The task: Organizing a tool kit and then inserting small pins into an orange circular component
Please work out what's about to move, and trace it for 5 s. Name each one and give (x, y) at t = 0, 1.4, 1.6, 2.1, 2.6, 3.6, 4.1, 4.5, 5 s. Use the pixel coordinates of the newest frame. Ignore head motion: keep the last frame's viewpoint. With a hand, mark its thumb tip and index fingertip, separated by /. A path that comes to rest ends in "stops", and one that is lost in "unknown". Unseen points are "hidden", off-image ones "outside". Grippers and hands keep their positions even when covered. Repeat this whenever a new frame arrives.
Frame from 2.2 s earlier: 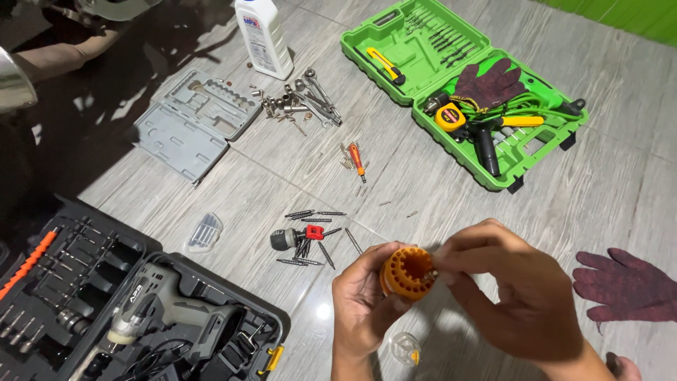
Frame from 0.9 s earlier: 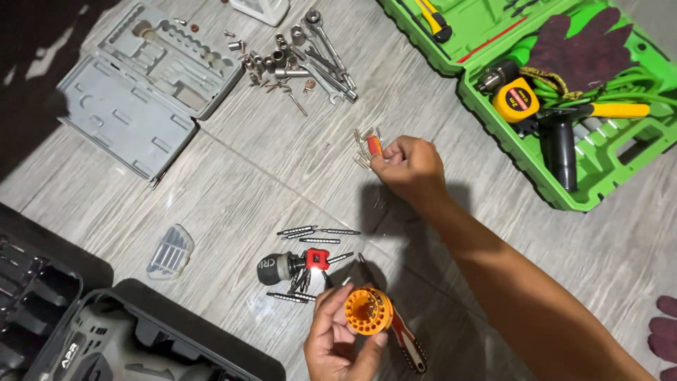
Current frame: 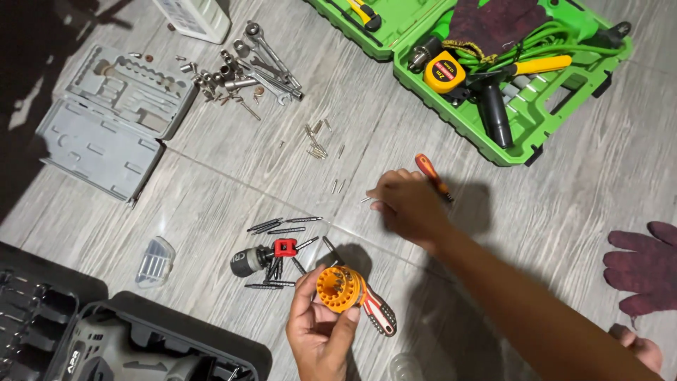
orange round bit holder: (340, 288) (354, 367) (353, 368) (336, 339) (306, 304) (337, 347) (329, 341) (325, 340) (317, 335)
small metal screwdriver bit: (367, 199) outside outside hidden hidden hidden hidden hidden hidden
small metal screwdriver bit: (405, 213) (405, 213) (405, 213) (405, 213) (404, 216) (392, 325) (365, 359) (353, 352) (338, 327)
left hand: (357, 308)/(324, 268) outside/(333, 329) outside/(332, 331) (348, 369)/(309, 316) (322, 331)/(280, 290) (358, 377)/(311, 323) (357, 352)/(295, 321) (353, 342)/(294, 331) (345, 334)/(287, 334)
right hand: (380, 201)/(374, 203) outside outside/(403, 378) (446, 313)/(427, 292) (411, 225)/(407, 209) (398, 333)/(403, 304) (381, 370)/(383, 349) (369, 362)/(369, 351) (382, 339)/(352, 334)

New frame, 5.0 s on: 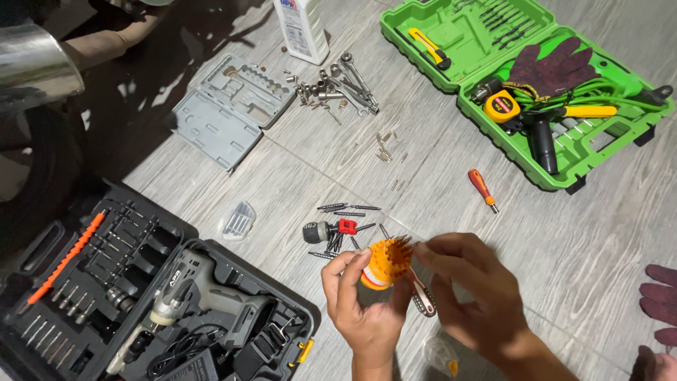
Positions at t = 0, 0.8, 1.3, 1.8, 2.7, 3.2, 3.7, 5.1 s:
orange round bit holder: (386, 262) (337, 255) (346, 253) (365, 254) (358, 254) (379, 262) (290, 268) (348, 247)
left hand: (406, 270)/(367, 253) (356, 259)/(315, 252) (366, 257)/(327, 247) (384, 262)/(344, 244) (377, 260)/(337, 244) (405, 267)/(357, 254) (316, 270)/(266, 271) (370, 250)/(327, 242)
right hand: (441, 265)/(421, 253) (421, 203)/(412, 187) (429, 233)/(427, 228) (440, 240)/(438, 246) (416, 231)/(417, 230) (442, 247)/(441, 227) (517, 329)/(510, 321) (415, 368)/(413, 338)

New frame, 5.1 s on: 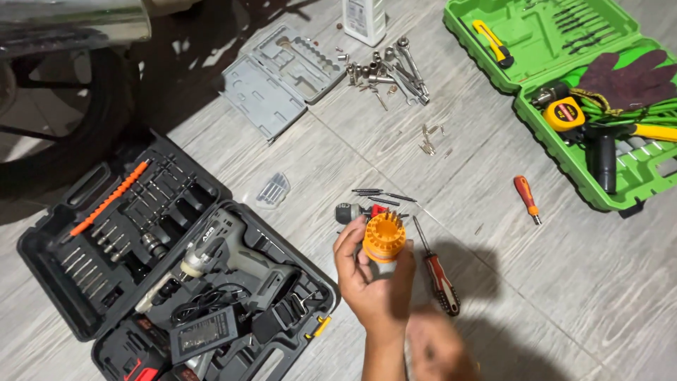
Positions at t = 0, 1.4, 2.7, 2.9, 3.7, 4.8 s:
orange round bit holder: (384, 237) (415, 282) (398, 269) (400, 268) (412, 266) (418, 267)
small metal screwdriver bit: (478, 229) (478, 229) (478, 229) (478, 229) (464, 244) (452, 267)
left hand: (406, 244)/(364, 228) (400, 303)/(407, 244) (393, 295)/(383, 241) (397, 295)/(385, 240) (409, 294)/(395, 241) (428, 292)/(395, 250)
right hand: (430, 369)/(431, 338) (456, 262)/(450, 251) (476, 242)/(488, 224) (466, 237)/(480, 225) (469, 256)/(457, 241) (451, 278)/(449, 264)

